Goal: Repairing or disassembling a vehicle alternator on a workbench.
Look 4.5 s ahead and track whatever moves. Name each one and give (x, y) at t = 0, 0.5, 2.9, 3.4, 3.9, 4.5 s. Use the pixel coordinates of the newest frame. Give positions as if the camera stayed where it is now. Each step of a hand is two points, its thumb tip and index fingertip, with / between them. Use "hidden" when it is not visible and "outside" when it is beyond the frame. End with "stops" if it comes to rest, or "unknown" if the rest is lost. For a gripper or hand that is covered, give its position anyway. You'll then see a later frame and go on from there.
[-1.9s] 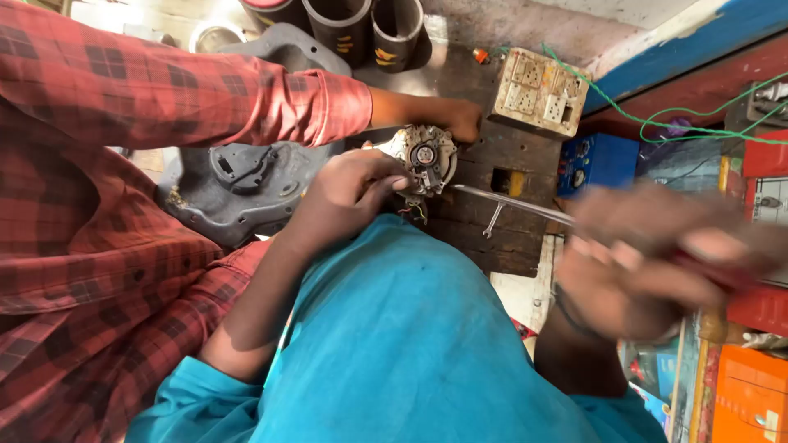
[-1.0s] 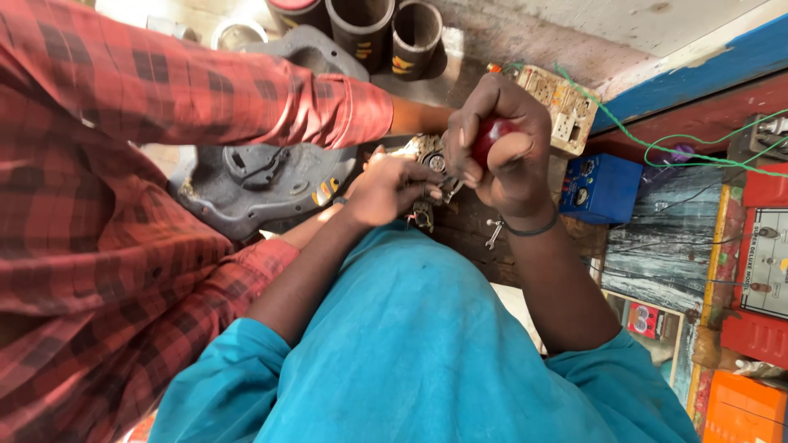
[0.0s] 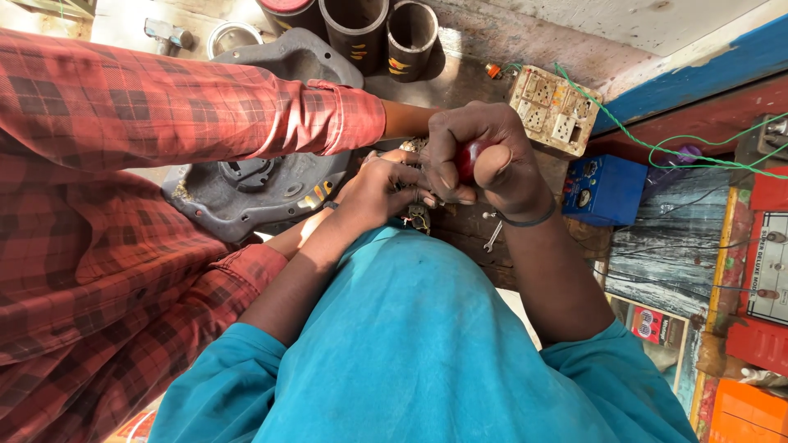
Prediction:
red-handled screwdriver: (468, 164) (473, 171) hidden hidden hidden (510, 209)
left hand: (426, 200)/(431, 186) (423, 204)/(431, 189) (471, 234)/(479, 218) (455, 221)/(456, 220) (444, 229)/(452, 209) (447, 228)/(465, 207)
right hand: (506, 165)/(456, 183) (531, 160)/(477, 197) unknown

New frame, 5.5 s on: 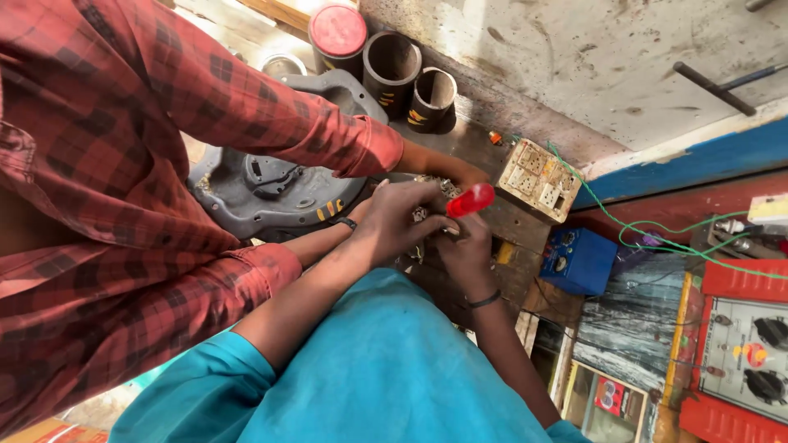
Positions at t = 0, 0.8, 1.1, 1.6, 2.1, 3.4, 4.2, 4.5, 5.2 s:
red-handled screwdriver: (463, 204) (453, 207) (475, 214) (477, 224) (499, 220) (483, 210) (467, 202) stops
left hand: (447, 225)/(440, 209) (438, 230)/(450, 212) (447, 227)/(462, 207) (454, 220)/(454, 197) (425, 237)/(427, 203) (429, 237)/(442, 228) (428, 236)/(437, 218) (431, 231)/(437, 215) (435, 230)/(438, 215)
right hand: (437, 227)/(438, 210) (441, 235)/(438, 219) (445, 225)/(449, 220) (448, 224)/(453, 211) (443, 217)/(447, 207) (453, 245)/(449, 248) (432, 241)/(433, 239) stops

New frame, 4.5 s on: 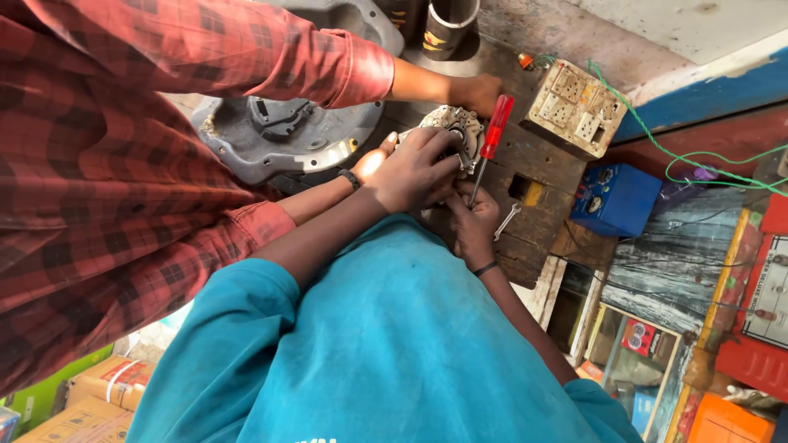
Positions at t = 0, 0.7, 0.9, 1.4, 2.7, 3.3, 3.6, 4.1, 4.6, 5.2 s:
red-handled screwdriver: (490, 145) (483, 144) (476, 145) (499, 144) (490, 142) (482, 143) (471, 148) (424, 131) (346, 75) (288, 96)
small wired connector with white plug: hidden hidden hidden hidden (450, 201) (447, 208) (443, 204) (428, 202) (346, 162) (316, 135)
left hand: (449, 186)/(455, 167) (453, 184)/(456, 166) (449, 187)/(454, 171) (453, 187)/(455, 170) (452, 189)/(455, 173) (454, 192)/(459, 176) (442, 192)/(444, 175) (412, 181)/(419, 173) (347, 148)/(346, 136) (312, 123)/(305, 120)
right hand: (447, 191)/(450, 187) (449, 190)/(450, 189) (449, 191)/(450, 188) (458, 192)/(461, 192) (458, 194)/(460, 194) (463, 198)/(459, 197) (454, 202)/(454, 203) (435, 197)/(436, 207) (375, 153)/(375, 160) (338, 137)/(342, 125)

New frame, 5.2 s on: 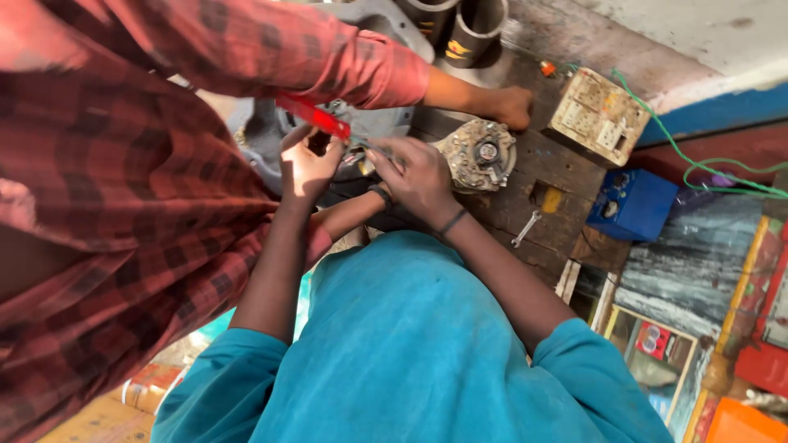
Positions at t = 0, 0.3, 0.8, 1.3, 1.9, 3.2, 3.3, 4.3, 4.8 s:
red-handled screwdriver: (335, 127) (508, 162) (522, 193) (484, 226) (484, 226) hidden hidden hidden hidden
metal alternator: (480, 155) (480, 155) (480, 155) (491, 167) (488, 167) (485, 168) (486, 168) (477, 178) (476, 176)
small wired connector with white plug: (353, 158) (334, 132) (340, 144) stops
dark ring-shaped brush holder: (489, 156) (489, 156) (489, 156) (489, 156) (494, 167) (493, 168) stops
left hand: (343, 140)/(337, 136) (326, 140)/(326, 132) (446, 179)/(445, 168) (496, 204)/(499, 146) (495, 206)/(476, 132) (493, 196)/(486, 136) (491, 197)/(487, 138) (481, 191)/(489, 151) (482, 189)/(491, 154)
right hand: (372, 157)/(376, 145) (496, 199)/(494, 201) (501, 222)/(501, 221) (495, 215)/(497, 211) (508, 186)/(515, 173) (507, 188)/(508, 183) (520, 184)/(521, 158) (507, 189)/(505, 165) (508, 188)/(507, 166)

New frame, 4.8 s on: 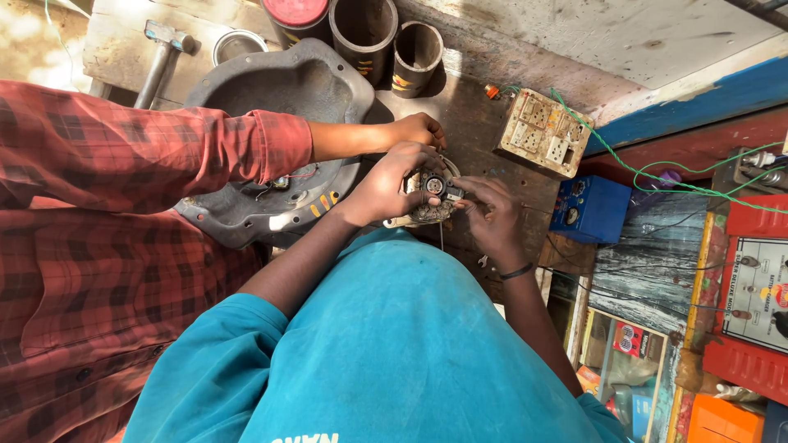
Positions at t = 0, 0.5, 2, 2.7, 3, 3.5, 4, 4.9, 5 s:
dark ring-shaped brush holder: (441, 188) (442, 192) (439, 193) (445, 193) (439, 190) (440, 195) (439, 196) (443, 199) (450, 201)
left hand: (435, 205)/(439, 171) (434, 208)/(439, 174) (421, 177)/(424, 168) (432, 167)/(437, 163) (438, 158)/(442, 160) (444, 161)/(441, 161) (440, 162)/(440, 165) (436, 163)/(441, 167) (434, 165)/(440, 165)
right hand: (461, 201)/(456, 180) (456, 204)/(456, 185) (464, 209)/(450, 177) (458, 211)/(461, 184) (467, 201)/(459, 189) (438, 205)/(446, 198) (446, 197)/(445, 198) (459, 209)/(456, 200) (463, 212)/(460, 201)

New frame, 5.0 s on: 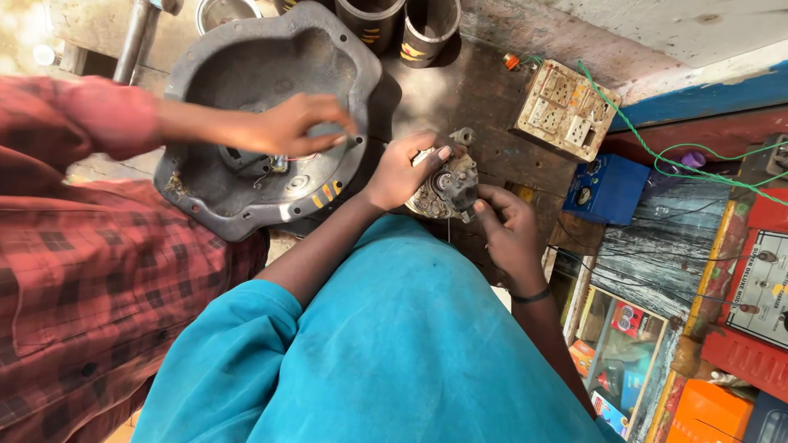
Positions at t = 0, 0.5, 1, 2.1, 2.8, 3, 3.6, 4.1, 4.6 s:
metal alternator: (442, 185) (461, 141) stops
dark ring-shaped brush holder: (462, 192) (484, 206) (444, 165) (455, 158) (453, 166) (457, 167) (463, 174) (472, 206) (487, 228)
left hand: (447, 155)/(453, 155) (441, 190)/(449, 181) (429, 179)/(445, 168) (438, 166)/(450, 148) (438, 175)/(450, 157) (439, 179)/(456, 156) (446, 188)/(471, 150) (455, 230)/(455, 187) (462, 254)/(464, 211)
right hand: (475, 204)/(472, 192) (496, 217)/(492, 199) (481, 186)/(465, 164) (470, 204)/(477, 199) (469, 217)/(510, 204) (470, 218)/(521, 205) (481, 222)/(553, 203) (499, 236)/(548, 237) (492, 238)/(529, 244)

